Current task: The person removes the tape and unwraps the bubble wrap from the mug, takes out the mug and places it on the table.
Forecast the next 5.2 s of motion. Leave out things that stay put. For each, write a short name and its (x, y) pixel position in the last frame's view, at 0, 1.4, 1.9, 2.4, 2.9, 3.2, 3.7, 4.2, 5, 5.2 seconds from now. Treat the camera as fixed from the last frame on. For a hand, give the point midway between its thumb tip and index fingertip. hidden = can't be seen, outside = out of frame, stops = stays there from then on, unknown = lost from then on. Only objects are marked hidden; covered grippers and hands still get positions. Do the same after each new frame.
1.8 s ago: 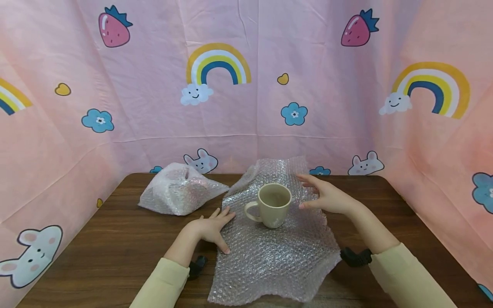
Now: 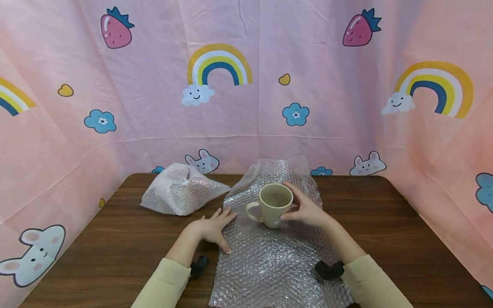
beige ceramic mug: (275, 206) (277, 207) (277, 207) (278, 206) (287, 199) (291, 196) (298, 191) (311, 186) (328, 182) (333, 182)
right hand: (274, 198) (274, 201) (273, 203) (276, 201) (284, 195) (289, 192) (297, 189) (309, 184) (326, 177) (332, 177)

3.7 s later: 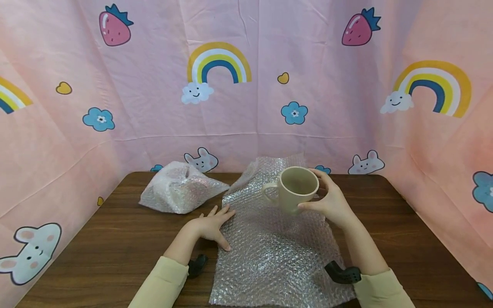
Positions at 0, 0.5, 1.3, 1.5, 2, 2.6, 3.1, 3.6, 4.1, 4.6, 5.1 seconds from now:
beige ceramic mug: (297, 190) (309, 185) (326, 181) (332, 181) (339, 182) (343, 185) (348, 187) (350, 189) (352, 191) stops
right hand: (295, 188) (308, 183) (324, 176) (330, 176) (338, 176) (341, 178) (347, 181) (349, 184) (350, 186) stops

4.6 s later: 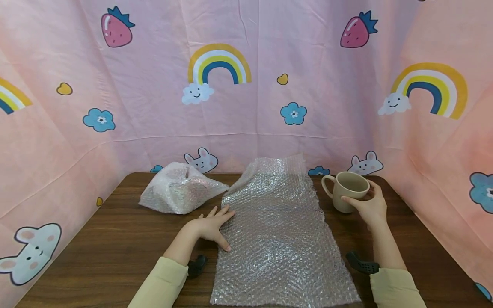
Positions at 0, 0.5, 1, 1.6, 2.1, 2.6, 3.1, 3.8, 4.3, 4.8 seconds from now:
right hand: (348, 188) (348, 189) (348, 189) (348, 189) (349, 186) (348, 182) (349, 175) (342, 168) (320, 170) (288, 170)

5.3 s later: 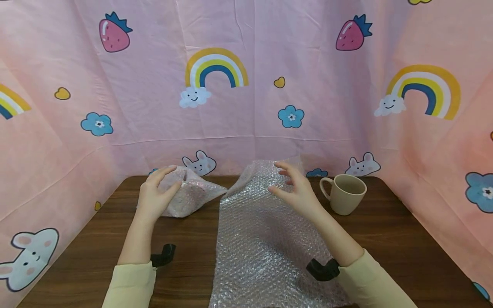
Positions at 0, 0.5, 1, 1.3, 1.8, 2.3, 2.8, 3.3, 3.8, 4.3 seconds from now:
left hand: (171, 174) (160, 173) (155, 174) (152, 175) (141, 174) (143, 179) (148, 182) (154, 187) (155, 186) (152, 181)
right hand: (263, 175) (242, 176) (224, 179) (214, 180) (201, 184) (197, 186) (195, 191) (196, 194) stops

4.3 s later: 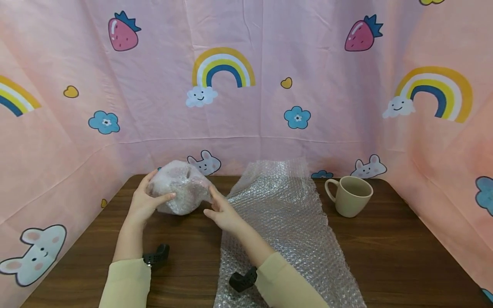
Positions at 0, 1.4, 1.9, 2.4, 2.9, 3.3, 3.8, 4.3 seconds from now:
bubble-wrapped bundle: (181, 187) (187, 179) (192, 178) (201, 178) (213, 179) (223, 181) (236, 183) (248, 185)
left hand: (158, 180) (163, 168) (170, 165) (179, 165) (191, 168) (201, 170) (215, 174) (226, 178)
right hand: (199, 196) (206, 184) (213, 181) (222, 182) (233, 185) (244, 187) (257, 188) (271, 188)

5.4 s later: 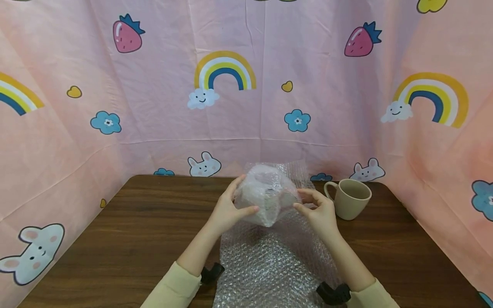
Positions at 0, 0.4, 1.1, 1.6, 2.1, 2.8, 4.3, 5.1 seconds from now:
bubble-wrapped bundle: (266, 195) (272, 195) (280, 201) (281, 204) (280, 205) (279, 206) stops
left hand: (245, 190) (253, 190) (259, 194) (261, 198) (261, 199) (259, 199) (264, 194) (265, 195)
right hand: (287, 197) (294, 197) (299, 199) (299, 204) (299, 205) (298, 205) (283, 201) (285, 202)

